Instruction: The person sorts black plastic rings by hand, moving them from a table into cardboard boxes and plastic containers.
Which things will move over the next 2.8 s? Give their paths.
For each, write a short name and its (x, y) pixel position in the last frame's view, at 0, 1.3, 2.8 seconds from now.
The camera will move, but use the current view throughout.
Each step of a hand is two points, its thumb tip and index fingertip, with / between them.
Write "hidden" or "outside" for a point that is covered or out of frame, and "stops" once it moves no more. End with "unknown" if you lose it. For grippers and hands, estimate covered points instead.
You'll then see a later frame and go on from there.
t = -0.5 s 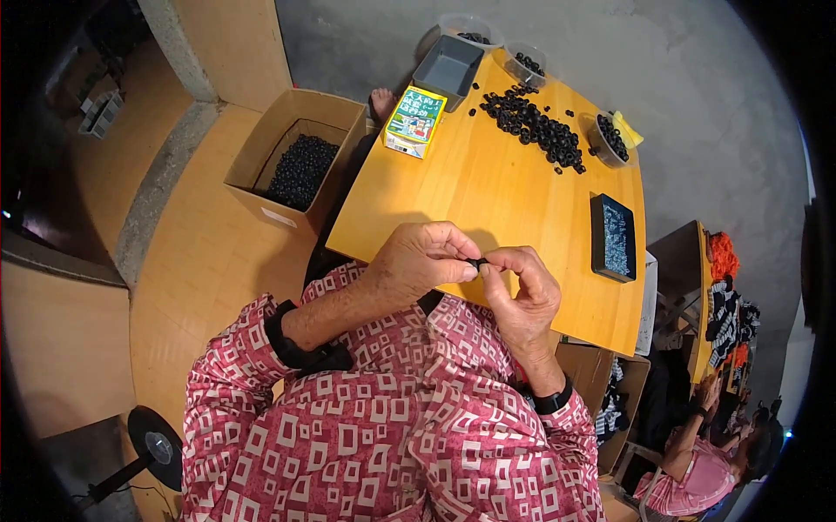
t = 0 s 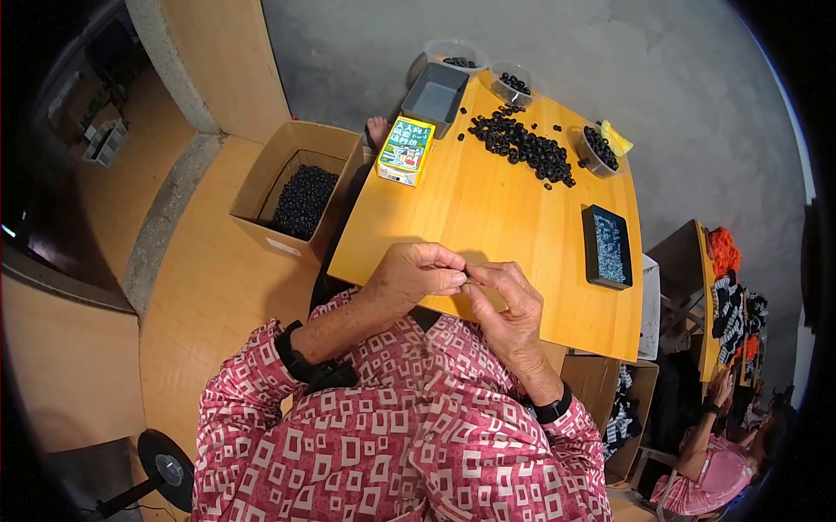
right hand: (470, 288)/(473, 269) (458, 283)/(466, 252) (458, 283)/(466, 252)

